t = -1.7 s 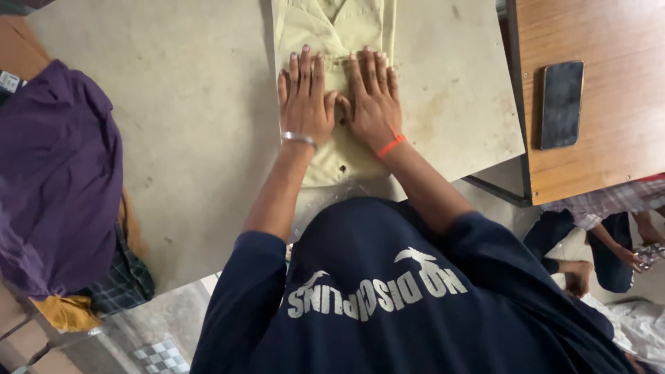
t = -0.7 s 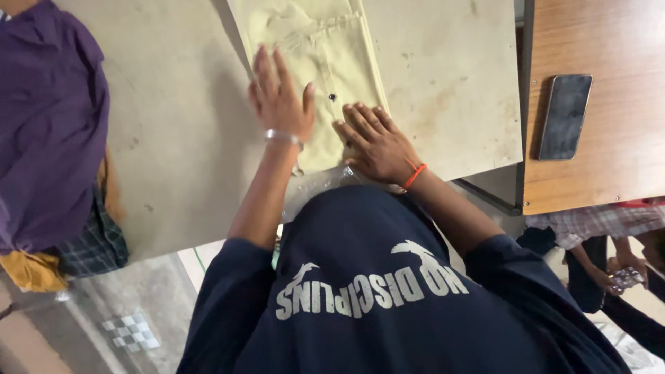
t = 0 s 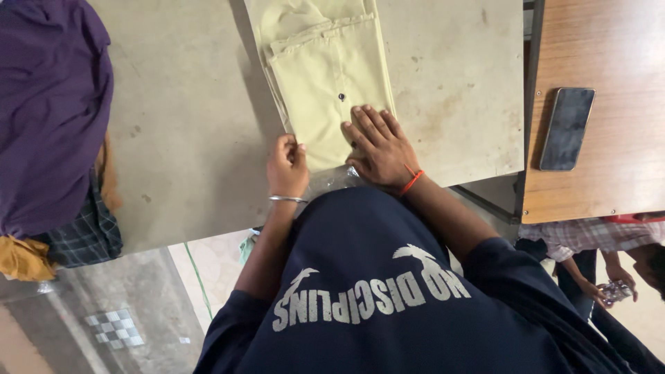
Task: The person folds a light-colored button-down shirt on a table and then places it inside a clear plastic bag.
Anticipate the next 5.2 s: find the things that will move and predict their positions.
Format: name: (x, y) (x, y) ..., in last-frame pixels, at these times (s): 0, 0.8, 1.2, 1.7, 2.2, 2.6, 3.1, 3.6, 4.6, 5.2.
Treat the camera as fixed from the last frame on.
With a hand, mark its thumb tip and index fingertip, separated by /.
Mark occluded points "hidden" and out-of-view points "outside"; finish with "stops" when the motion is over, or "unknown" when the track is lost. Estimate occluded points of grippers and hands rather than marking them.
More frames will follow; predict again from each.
pale yellow button-down shirt: (326, 64) (329, 64) (332, 97) (338, 73) (328, 68) (332, 61) (329, 65) (324, 100) (294, 93) (297, 87)
left hand: (304, 143)/(296, 137) (311, 164)/(318, 155) (308, 183)/(315, 174) (301, 27)/outside (295, 21)/outside (300, 18)/outside (322, 21)/outside (303, 63)/(303, 37) (286, 159)/(269, 163) (282, 103)/(235, 83)
right hand: (348, 163)/(346, 121) (378, 159)/(372, 148) (399, 174)/(394, 169) (380, 31)/outside (348, 54)/outside (312, 109)/(313, 61) (329, 28)/outside (345, 65)/(346, 37) (328, 126)/(309, 94) (309, 108)/(307, 66)

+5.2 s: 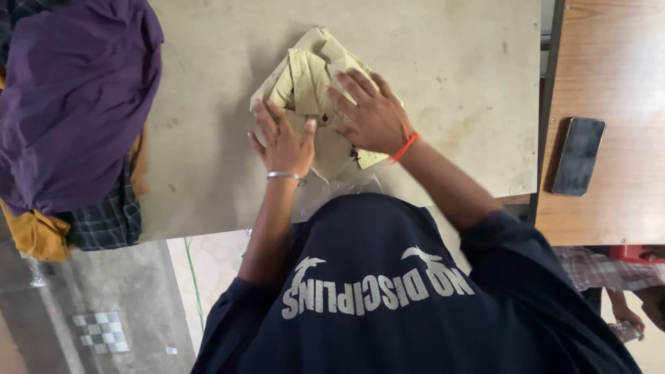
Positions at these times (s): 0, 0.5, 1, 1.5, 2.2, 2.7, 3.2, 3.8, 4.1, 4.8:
pale yellow button-down shirt: (326, 106) (336, 108) (338, 104) (340, 107) (341, 99) (342, 93) (344, 86) (344, 88) (344, 85) (339, 90)
left hand: (309, 120)/(267, 97) (332, 117)/(309, 77) (337, 107)/(313, 71) (301, 102)/(296, 92) (298, 90)/(293, 72) (289, 79)/(278, 58) (290, 75)/(285, 61) (336, 98)/(315, 61) (348, 99)/(333, 63) (356, 111)/(347, 81)
right hand: (336, 126)/(339, 88) (346, 107)/(354, 74) (346, 103)/(349, 66) (365, 95)/(368, 61) (388, 87)/(387, 65) (380, 67)/(394, 44) (398, 62)/(395, 49) (346, 100)/(347, 64) (347, 100)/(347, 66) (408, 196)/(408, 195)

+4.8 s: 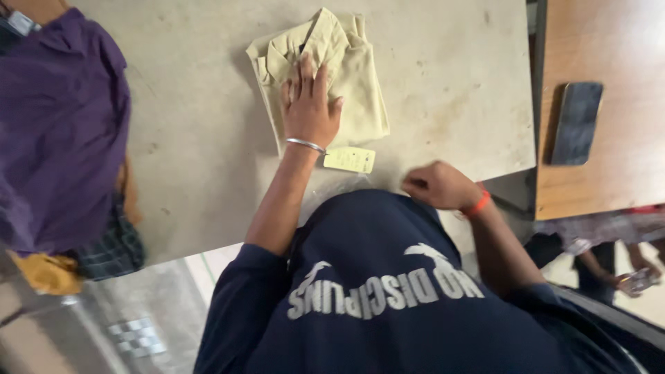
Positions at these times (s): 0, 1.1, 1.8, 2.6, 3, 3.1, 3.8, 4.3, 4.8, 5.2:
pale yellow button-down shirt: (320, 83) (360, 94) (341, 92) (275, 142) stops
clear plastic bag: (341, 185) (355, 192) (405, 211) (450, 137) (313, 141) (275, 144) (191, 112) (236, 127) (218, 150) (252, 143)
left hand: (342, 102)/(328, 71) (365, 50)/(346, 16) (351, 44)/(331, 4) (294, 88)/(297, 47) (278, 146)/(255, 109) (251, 154)/(222, 122) (230, 179)/(214, 169) (267, 185)/(269, 175) (230, 199)/(178, 216) (187, 168)/(141, 153)
right hand: (405, 184)/(406, 182) (385, 199)/(386, 177) (451, 233)/(460, 238) (490, 169)/(473, 155) (406, 175)/(383, 151) (383, 197)/(361, 131) (347, 163)/(378, 104) (340, 167)/(346, 126) (336, 170)/(332, 160) (347, 159)/(345, 155)

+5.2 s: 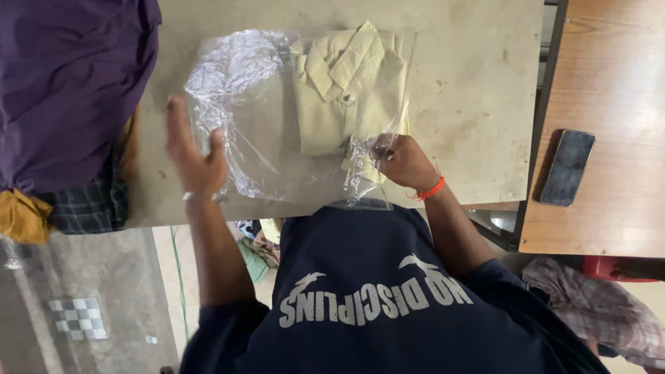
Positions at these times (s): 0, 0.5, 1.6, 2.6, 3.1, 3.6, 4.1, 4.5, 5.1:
pale yellow button-down shirt: (351, 93) (351, 93) (352, 117) (517, 126) (520, 136) (513, 126) (443, 120) (433, 112) (416, 106)
clear plastic bag: (296, 114) (287, 114) (283, 107) (291, 103) (280, 104) (291, 105) (285, 107) (287, 108) (274, 110)
left hand: (217, 130)/(175, 105) (250, 119)/(219, 88) (304, 122)/(278, 88) (299, 124)/(276, 89) (299, 125)/(278, 91) (299, 127)/(279, 92) (301, 126)/(282, 93) (332, 141)/(310, 101) (333, 151)/(313, 112)
right hand: (373, 153)/(370, 150) (399, 109)/(430, 82) (368, 125)/(377, 110) (492, 153)/(532, 105) (490, 153)/(514, 107) (491, 148)/(515, 111) (470, 142)/(472, 128) (452, 136)/(477, 122) (425, 141)/(456, 133)

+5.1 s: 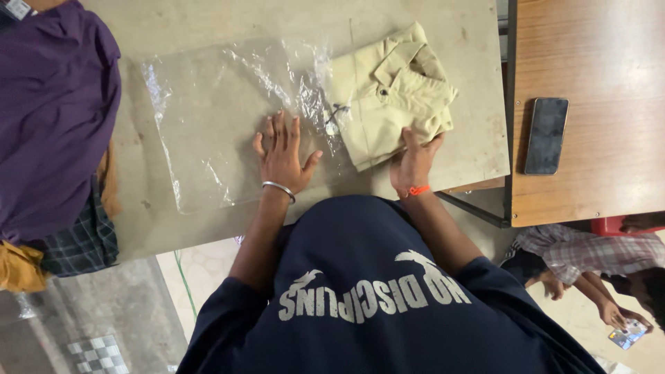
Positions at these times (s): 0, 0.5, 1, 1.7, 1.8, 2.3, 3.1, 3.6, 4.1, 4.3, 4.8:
pale yellow button-down shirt: (390, 99) (415, 117) (413, 120) (395, 134) (396, 138) (362, 99) (342, 109) (313, 100) (280, 87) (284, 83) (284, 83)
clear plastic bag: (255, 119) (251, 120) (256, 122) (261, 121) (260, 121) (260, 121) (286, 99) (290, 97) (278, 98) (283, 93) (320, 72)
left hand: (320, 152)/(294, 115) (318, 155)/(292, 116) (315, 154)/(291, 116) (312, 155)/(283, 117) (312, 154)/(283, 117) (314, 156)/(285, 117) (360, 169)/(335, 114) (356, 176)/(324, 119) (334, 179)/(333, 144) (312, 174)/(301, 145) (336, 174)/(327, 147)
right hand: (410, 129)/(441, 117) (442, 158)/(483, 148) (454, 87)/(481, 66) (419, 123)/(418, 111) (422, 130)/(421, 116) (392, 86)/(389, 74) (383, 123)/(381, 100) (357, 105)/(371, 71) (373, 89)/(366, 65) (417, 87)/(409, 90) (390, 124)/(400, 106)

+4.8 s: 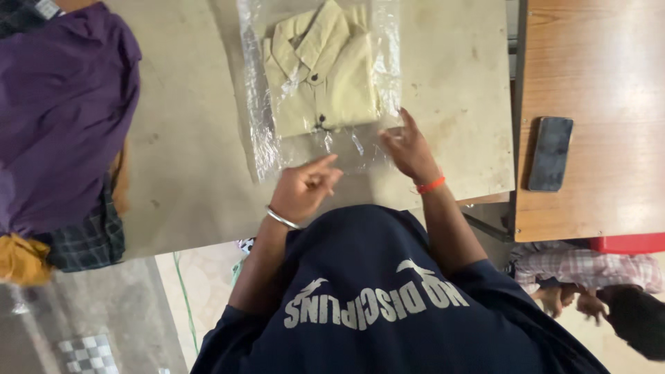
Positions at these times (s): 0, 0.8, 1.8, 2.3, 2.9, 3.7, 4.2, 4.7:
pale yellow button-down shirt: (322, 73) (332, 104) (340, 115) (339, 109) (337, 116) (336, 118) (328, 110) (290, 121)
clear plastic bag: (320, 78) (328, 91) (334, 84) (331, 84) (329, 93) (331, 90) (323, 86) (311, 96)
left hand: (332, 175)/(324, 149) (277, 121)/(273, 114) (277, 109)/(233, 81) (338, 146)/(323, 110) (337, 148)/(322, 111) (338, 150)/(322, 115) (316, 164)/(313, 137) (288, 176)/(291, 183)
right hand: (386, 130)/(395, 114) (400, 111)/(403, 105) (416, 108)/(439, 77) (352, 150)/(356, 115) outside outside/(507, 365) (343, 180)/(340, 143) (323, 169)/(321, 129)

